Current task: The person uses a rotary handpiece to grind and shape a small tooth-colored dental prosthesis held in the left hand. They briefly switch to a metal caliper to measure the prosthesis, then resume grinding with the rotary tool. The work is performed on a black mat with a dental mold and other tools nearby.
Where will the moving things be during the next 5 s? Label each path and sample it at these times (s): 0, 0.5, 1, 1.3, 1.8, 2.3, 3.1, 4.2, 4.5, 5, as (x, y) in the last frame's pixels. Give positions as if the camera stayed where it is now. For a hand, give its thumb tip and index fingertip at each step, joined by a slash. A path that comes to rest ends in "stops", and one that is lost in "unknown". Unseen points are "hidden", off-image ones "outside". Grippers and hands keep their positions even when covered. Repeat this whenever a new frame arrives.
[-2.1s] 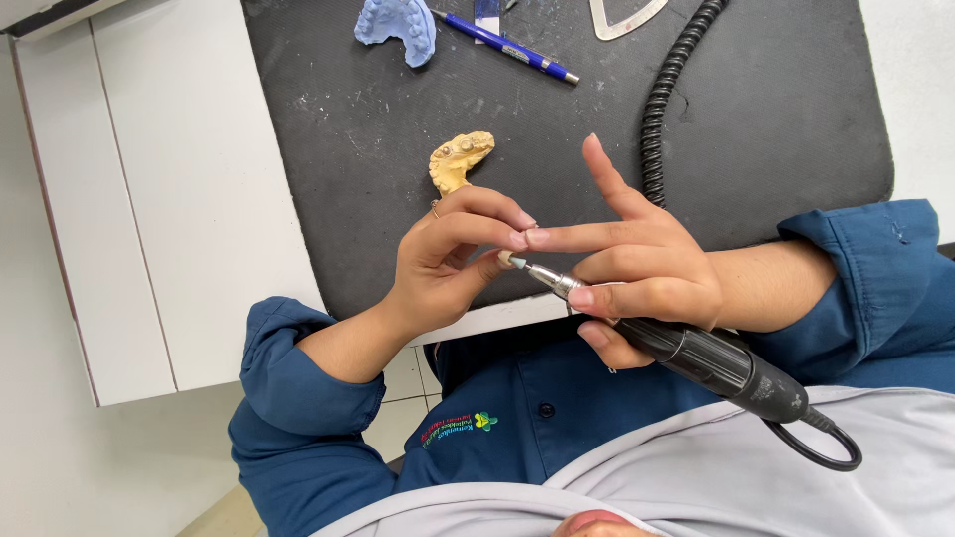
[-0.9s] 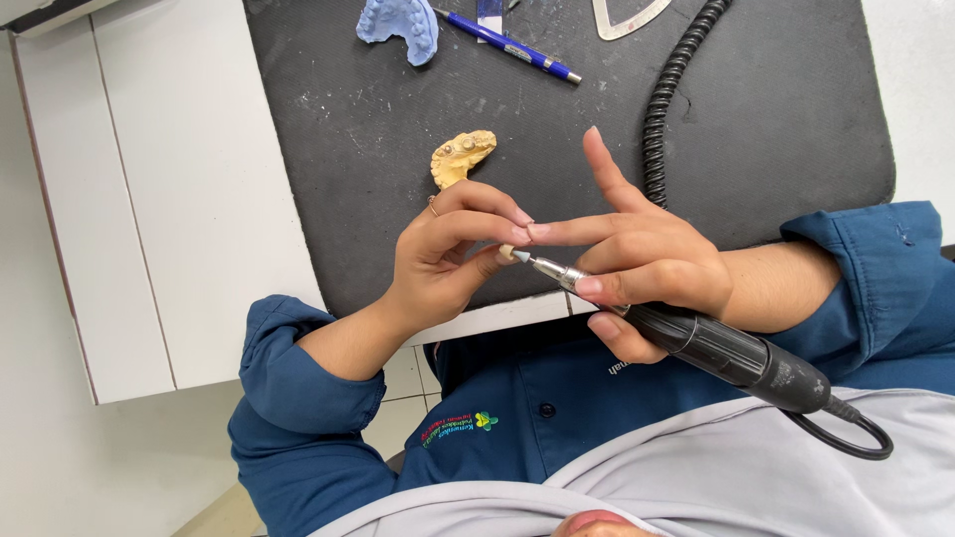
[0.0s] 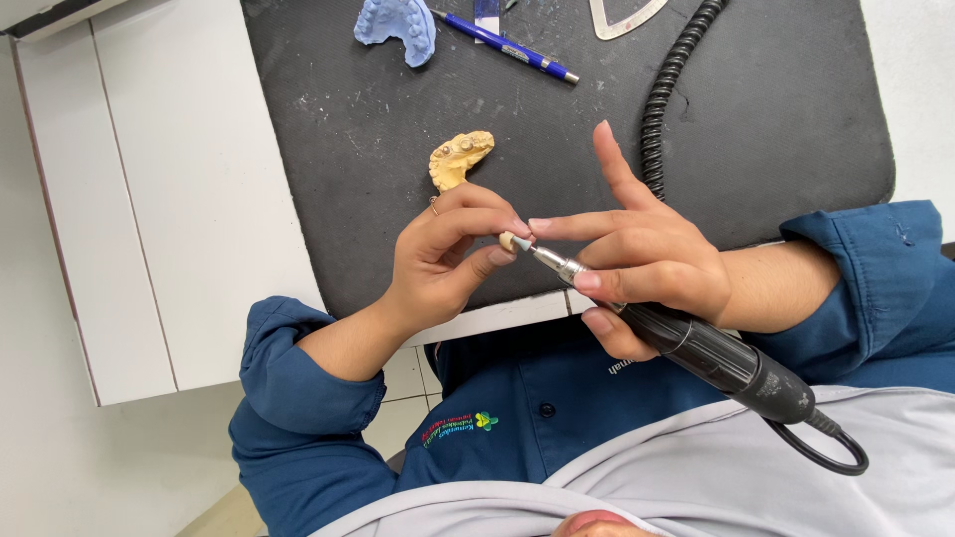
small tooth-colored dental prosthesis: (507, 240) (510, 239) (506, 243) (503, 250) (505, 243) (506, 240) (502, 246) (504, 247) (503, 252) (502, 259)

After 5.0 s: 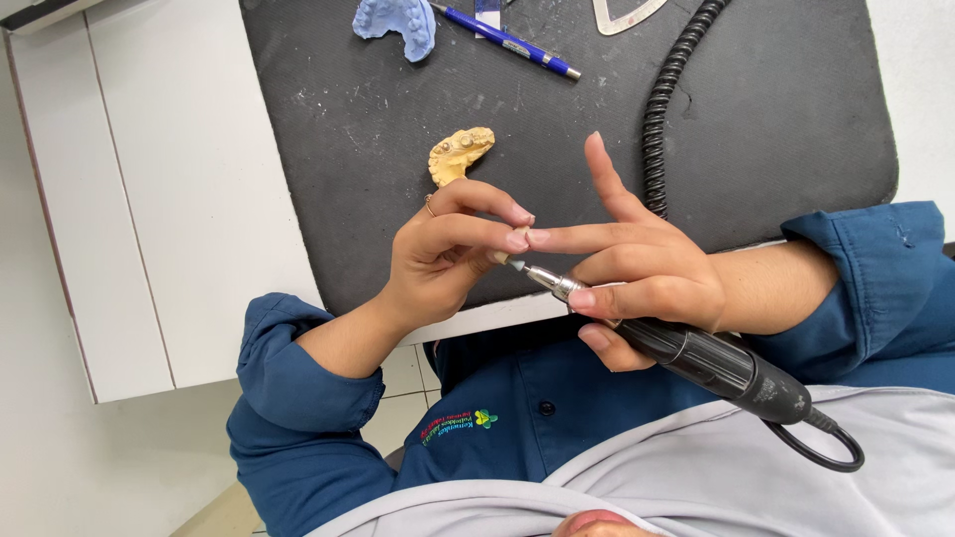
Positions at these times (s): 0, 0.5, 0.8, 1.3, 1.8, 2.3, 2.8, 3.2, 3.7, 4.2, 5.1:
small tooth-colored dental prosthesis: (501, 257) (501, 256) (500, 254) (502, 242) (506, 236) (504, 235) (505, 236) (503, 237) (502, 236) (502, 235) (500, 245)
left hand: (509, 252)/(515, 246) (512, 252)/(517, 246) (507, 249)/(513, 242) (505, 253)/(515, 231) (503, 250)/(519, 231) (503, 246)/(518, 228) (503, 245)/(518, 227) (502, 248)/(517, 230) (503, 248)/(517, 227) (501, 248)/(516, 227) (506, 247)/(517, 237)
right hand: (586, 317)/(584, 299) (589, 317)/(587, 297) (590, 316)/(585, 296) (583, 306)/(578, 285) (584, 297)/(579, 281) (586, 298)/(584, 281) (584, 300)/(582, 279) (584, 303)/(582, 283) (585, 302)/(579, 283) (590, 294)/(584, 276) (585, 309)/(583, 289)

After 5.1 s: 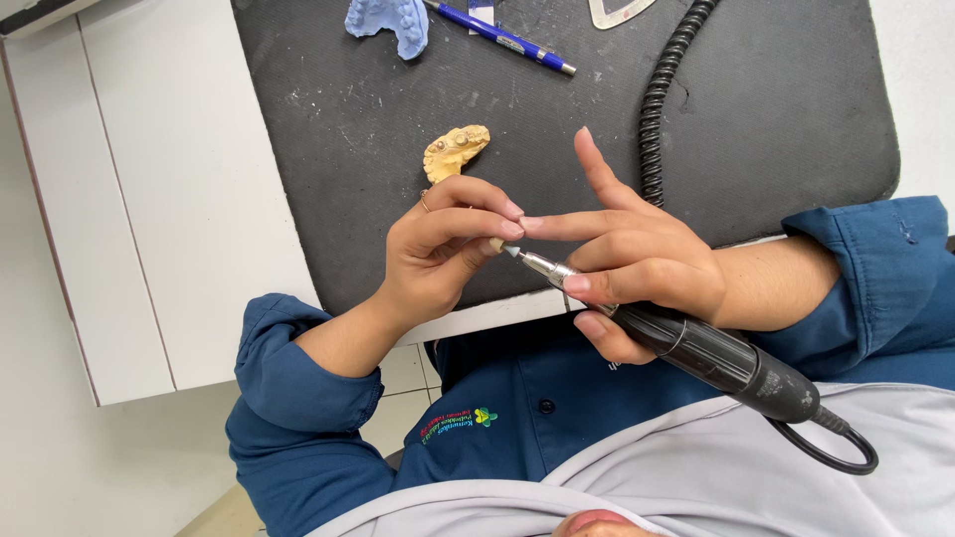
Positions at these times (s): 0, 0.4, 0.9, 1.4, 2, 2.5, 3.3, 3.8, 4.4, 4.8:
black rotary handpiece: (680, 339) (679, 341) (681, 339) (723, 327) (712, 321) (689, 162) (680, 160) (679, 159) stops
small tooth-colored dental prosthesis: (497, 243) (496, 244) (495, 243) (411, 135) (389, 136) (446, 164) (452, 154) stops
yellow dental cast: (446, 154) (446, 154) (446, 154) (446, 154) (446, 154) (446, 154) (446, 154) (457, 167) (452, 162) (447, 177)
left hand: (503, 245)/(513, 235) (503, 248)/(510, 235) (501, 244)/(509, 234) (405, 143)/(403, 118) (393, 144)/(383, 136) (448, 169)/(437, 158) (457, 162)/(439, 157) (448, 156)/(438, 163) (440, 144)/(418, 153) (433, 155)/(432, 148)
right hand: (582, 306)/(579, 285) (585, 306)/(579, 287) (586, 304)/(577, 285) (641, 291)/(648, 269) (638, 288)/(640, 243) (611, 138)/(590, 141) (604, 138)/(581, 150) (602, 140)/(579, 152) (599, 139)/(573, 149) (597, 138)/(572, 150)

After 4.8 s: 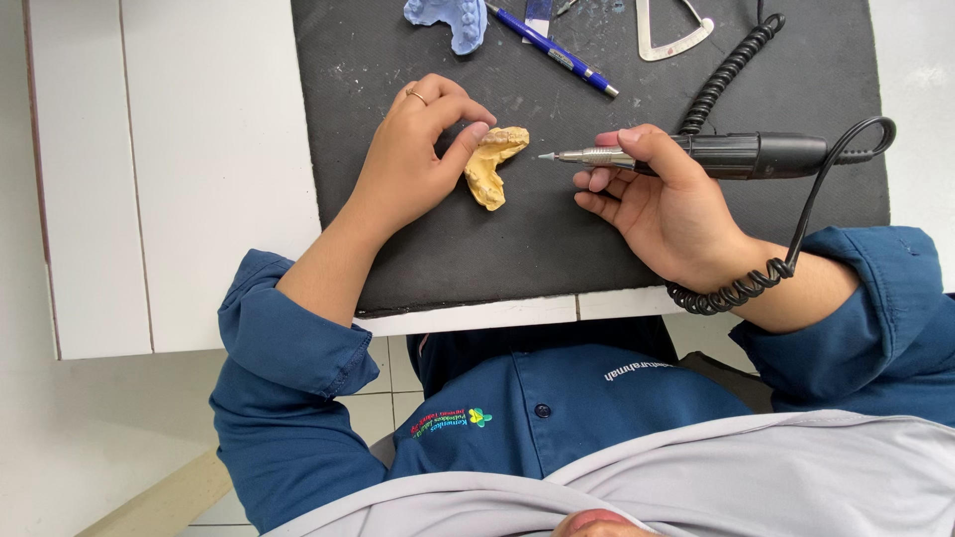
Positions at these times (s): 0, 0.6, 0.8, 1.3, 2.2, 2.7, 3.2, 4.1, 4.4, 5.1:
black rotary handpiece: (697, 154) (695, 153) (694, 155) (694, 154) (709, 242) stops
small tooth-colored dental prosthesis: (498, 134) (502, 136) (500, 138) (503, 134) (554, 190) stops
yellow dental cast: (485, 161) (488, 165) (488, 165) (489, 163) (488, 110) stops
left hand: (483, 131)/(482, 127) (484, 135)/(490, 125) (496, 144)/(492, 132) (500, 137)/(491, 130) (541, 199)/(552, 172) stops
right hand: (633, 132)/(607, 144) (634, 133)/(608, 147) (631, 133)/(606, 147) (632, 133)/(606, 146) (656, 233)/(652, 196) (646, 240)/(639, 200) stops

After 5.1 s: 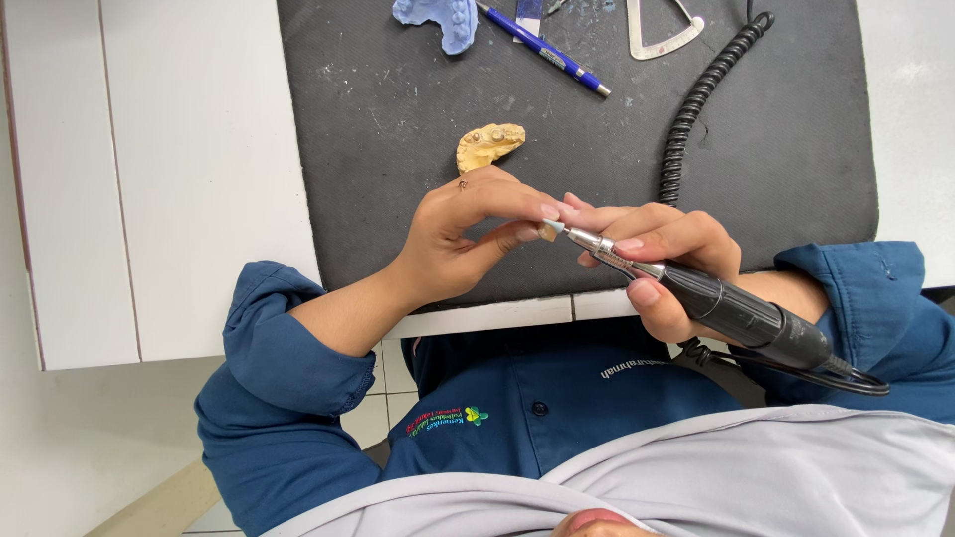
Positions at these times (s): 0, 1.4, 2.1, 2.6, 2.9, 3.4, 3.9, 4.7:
black rotary handpiece: (697, 294) (665, 324) (687, 298) (707, 252) (705, 253) (693, 284) stops
small tooth-colored dental prosthesis: (548, 231) (552, 221) (548, 213) (524, 217) (532, 209) (545, 222) stops
left hand: (537, 236)/(549, 215) (538, 233)/(540, 211) (534, 232)/(536, 206) (538, 222)/(542, 200) (540, 224)/(543, 197) (525, 222)/(541, 209) stops
right hand: (639, 282)/(631, 247) (613, 322)/(609, 292) (636, 290)/(636, 251) (653, 234)/(649, 202) (651, 232)/(646, 201) (648, 269)/(642, 233) (638, 270)/(633, 241) (639, 275)/(629, 243)

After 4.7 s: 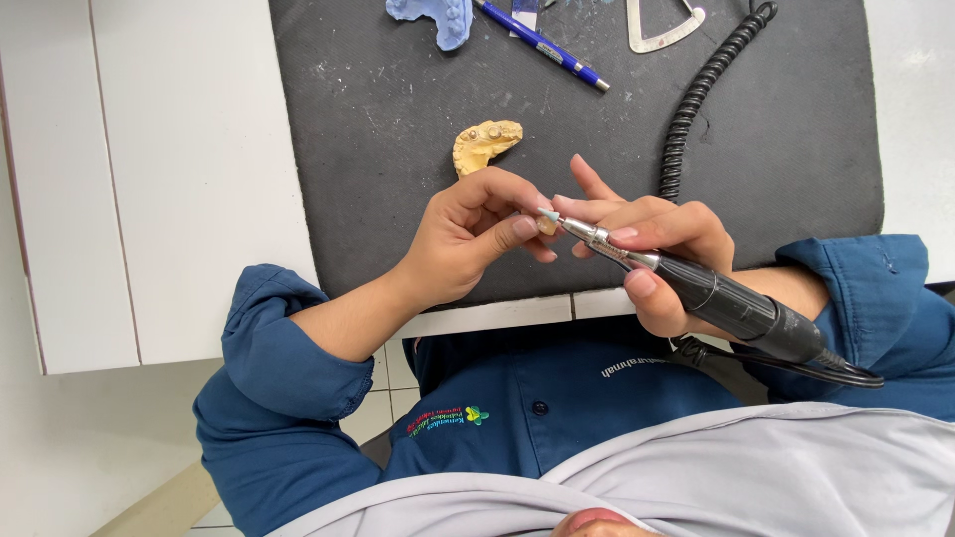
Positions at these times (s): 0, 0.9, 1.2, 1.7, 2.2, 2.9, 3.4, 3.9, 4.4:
right hand: (639, 272)/(629, 239) (636, 275)/(628, 239) (632, 276)/(625, 244) (629, 275)/(625, 244) (635, 287)/(638, 245) (631, 290)/(637, 251) (628, 269)/(626, 234) (621, 274)/(620, 240) (635, 280)/(635, 241)

